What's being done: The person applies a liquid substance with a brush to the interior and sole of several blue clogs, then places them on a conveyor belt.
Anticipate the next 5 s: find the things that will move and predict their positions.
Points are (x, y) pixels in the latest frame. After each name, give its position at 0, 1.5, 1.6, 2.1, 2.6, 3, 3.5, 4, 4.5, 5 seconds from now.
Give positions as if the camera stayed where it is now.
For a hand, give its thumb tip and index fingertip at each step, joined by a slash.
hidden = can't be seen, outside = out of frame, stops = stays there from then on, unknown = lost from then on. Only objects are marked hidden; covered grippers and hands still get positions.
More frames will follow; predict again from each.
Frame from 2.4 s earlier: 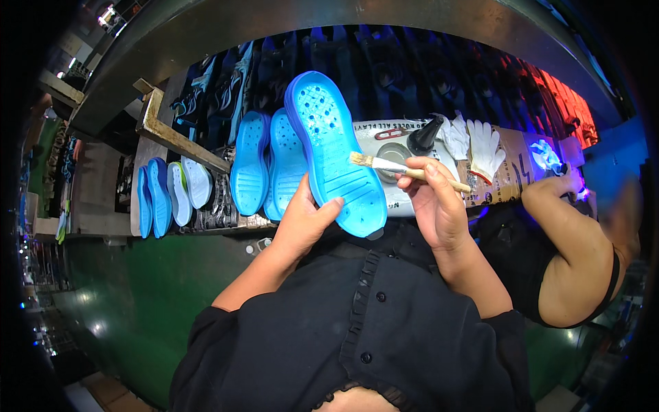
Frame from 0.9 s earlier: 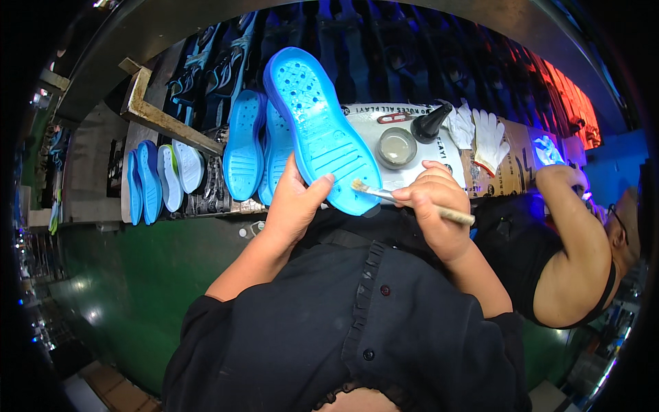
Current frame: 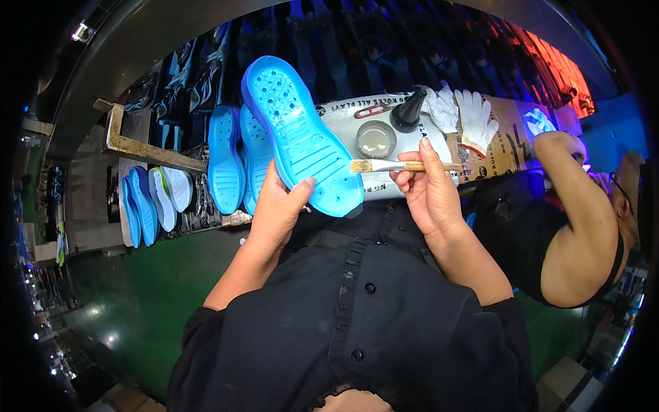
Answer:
wooden-handled brush: (406, 166) (424, 156) (422, 154) (413, 142) (380, 171) (394, 165) (405, 153) (428, 144) (411, 146) (427, 144)
blue clog sole: (300, 139) (291, 131) (289, 131) (278, 137) (298, 117) (291, 114) (300, 122) (269, 124) (267, 138) (274, 123)
left hand: (312, 178)/(300, 151) (301, 161)/(293, 143) (298, 161)/(292, 144) (292, 170)/(280, 152) (320, 156)/(301, 133) (315, 158)/(296, 132) (318, 165)/(300, 137) (293, 163)/(274, 142) (282, 169)/(270, 153) (297, 162)/(279, 141)
right hand: (427, 142)/(401, 157) (431, 152)/(417, 147) (427, 149)/(416, 142) (412, 135)/(403, 137) (377, 172)/(372, 167) (393, 164)/(386, 164) (425, 142)/(405, 146) (437, 130)/(421, 137) (397, 140)/(398, 141) (432, 129)/(419, 136)

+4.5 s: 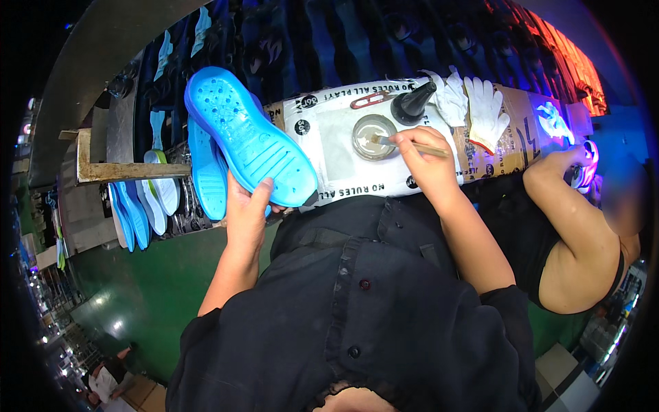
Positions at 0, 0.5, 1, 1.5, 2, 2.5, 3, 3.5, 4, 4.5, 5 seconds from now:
wooden-handled brush: (414, 146) (432, 147) (393, 211) (393, 207) (390, 212) (393, 218) (398, 218) (439, 209) (472, 203) (500, 218) (499, 212)
blue clog sole: (250, 141) (253, 131) (259, 119) (262, 120) (271, 121) (271, 120) (263, 125) (200, 148) (362, 84) (576, 197) hidden
left hand: (268, 177)/(255, 157) (283, 173)/(262, 146) (299, 182)/(265, 145) (299, 184)/(264, 147) (304, 187)/(270, 150) (306, 187)/(275, 154) (307, 187)/(276, 164) (295, 179)/(268, 150) (326, 182)/(293, 104) (530, 241)/(520, 169) unknown
right hand: (399, 140)/(399, 140) (440, 132)/(424, 136) (388, 207)/(383, 205) (388, 199)/(383, 200) (379, 208)/(378, 207) (385, 215)/(385, 212) (389, 209)/(388, 212) (445, 188)/(426, 202) (480, 186)/(462, 196) (498, 197)/(484, 201) (509, 201)/(494, 204)

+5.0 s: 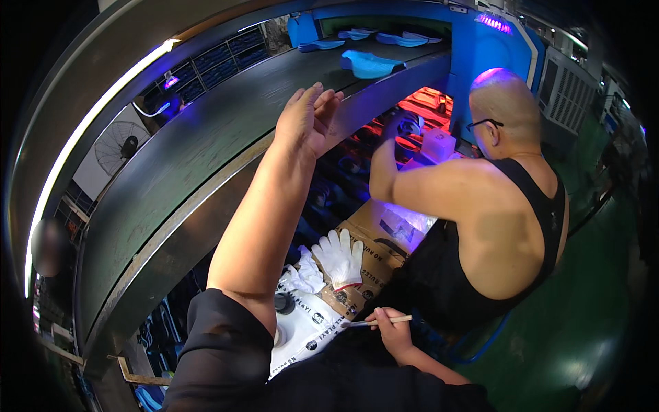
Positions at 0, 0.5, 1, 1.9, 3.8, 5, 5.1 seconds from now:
wooden-handled brush: (377, 322) (357, 322) (307, 330) (259, 370) (255, 372) (348, 331) (350, 330)
blue clog sole: (192, 377) (192, 377) (192, 377) (189, 353) (181, 374) (245, 82) (245, 82)
left hand: (325, 91)/(328, 94) (242, 352)/(244, 353) (221, 379)/(215, 377) (230, 371)/(216, 357) (231, 373)/(220, 366) (203, 130)/(204, 120) (207, 201)/(204, 180)
right hand: (377, 310)/(369, 320) (359, 308)/(353, 318) (306, 312)/(304, 326) (254, 361)/(259, 368) (250, 369)/(255, 372) (347, 318)/(343, 329) (348, 318)/(344, 329)

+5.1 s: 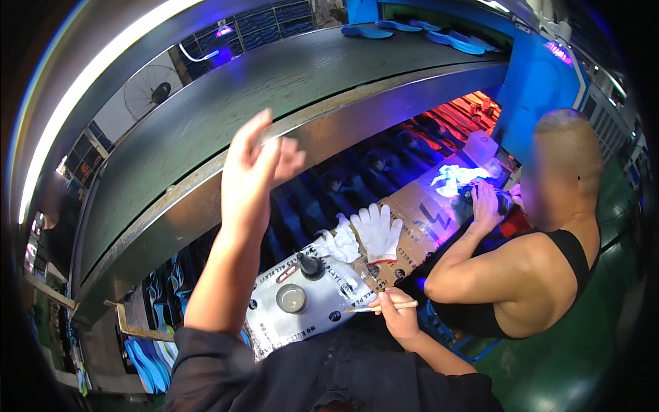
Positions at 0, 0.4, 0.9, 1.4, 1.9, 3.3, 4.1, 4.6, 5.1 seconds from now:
wooden-handled brush: (381, 307) (357, 302) (307, 295) (311, 290) (316, 293) (290, 331) (288, 337) (291, 339) (319, 339)
blue clog sole: (200, 335) (200, 335) (200, 335) (201, 333) (220, 309) (233, 298) (224, 304) (230, 308) (267, 321)
left hand: (276, 143)/(270, 123) (195, 345)/(184, 334) (201, 355)/(198, 354) (200, 351)/(199, 346) (240, 333)/(226, 317) (256, 338)/(230, 319) (255, 336)/(233, 324) (256, 336)/(245, 326) (246, 333)/(238, 322)
right hand: (382, 294)/(374, 305) (357, 289)/(351, 300) (298, 291)/(303, 294) (307, 280)/(307, 288) (325, 275)/(315, 286) (284, 326)/(291, 330) (282, 336)/(286, 336) (284, 336)/(289, 338) (284, 330)/(288, 332)

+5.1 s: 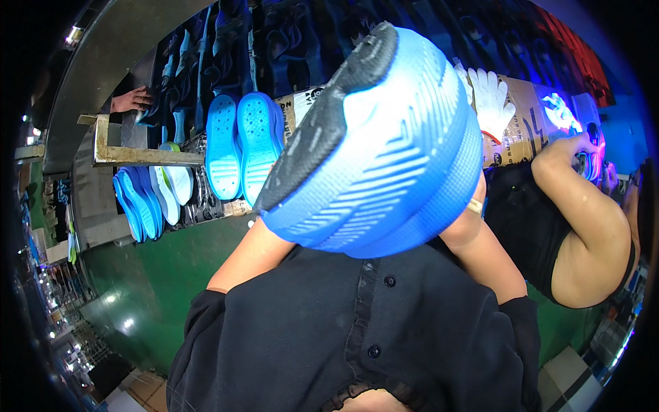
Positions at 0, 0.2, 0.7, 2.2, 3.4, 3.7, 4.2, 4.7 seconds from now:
wooden-handled brush: (474, 205) (453, 187) (461, 172) (505, 181) (449, 163) (444, 168) (407, 189) (412, 187)
blue clog sole: (371, 144) (335, 120) (296, 105) hidden hidden hidden hidden hidden
blue clog sole: (259, 147) (259, 147) (259, 147) hidden (269, 156) (265, 109) (285, 91) (291, 94)
left hand: (310, 156)/(314, 134) (330, 166)/(323, 138) (308, 140)/(296, 115) (540, 59)/(524, 48) (269, 183)/(275, 168) (308, 165)/(289, 133) (326, 166)/(299, 126) (329, 171)/(303, 131)
right hand: (416, 169)/(414, 174) (431, 163)/(428, 171) (484, 152)/(458, 163) (519, 171)/(500, 175) (467, 141)/(445, 155) (459, 140)/(437, 158) (399, 183)/(399, 188) (401, 181)/(402, 183)

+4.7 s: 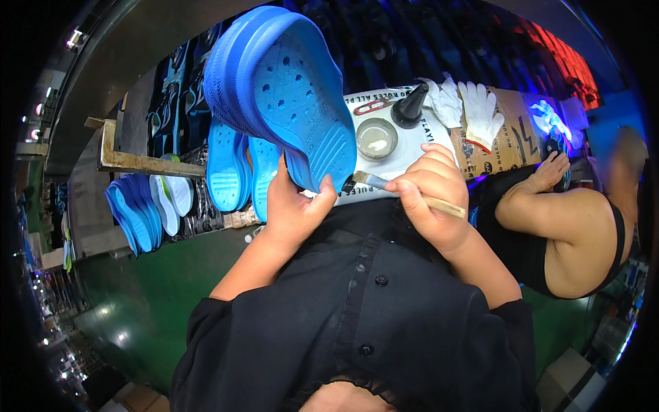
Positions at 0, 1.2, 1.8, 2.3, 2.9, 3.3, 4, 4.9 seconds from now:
wooden-handled brush: (408, 193) (402, 198) (425, 193) (481, 193) (493, 196) (462, 177) (454, 172) (420, 188)
blue clog sole: (293, 108) (269, 112) (281, 113) (422, 110) hidden hidden hidden hidden
blue clog sole: (227, 162) (227, 162) (227, 162) (227, 162) (226, 158) (226, 156) (243, 137) (303, 97)
left hand: (330, 180)/(305, 143) (326, 171)/(302, 142) (331, 178)/(320, 156) (416, 196)/(415, 119) (518, 15)/(501, 1) (223, 186)/(203, 171) (281, 180)/(271, 160) (331, 175)/(318, 150)
right hand: (397, 187)/(398, 190) (398, 188)/(394, 195) (425, 180)/(419, 191) (488, 176)/(471, 185) (503, 182)/(485, 189) (469, 161)/(452, 171) (468, 151)/(444, 165) (415, 176)/(413, 185)

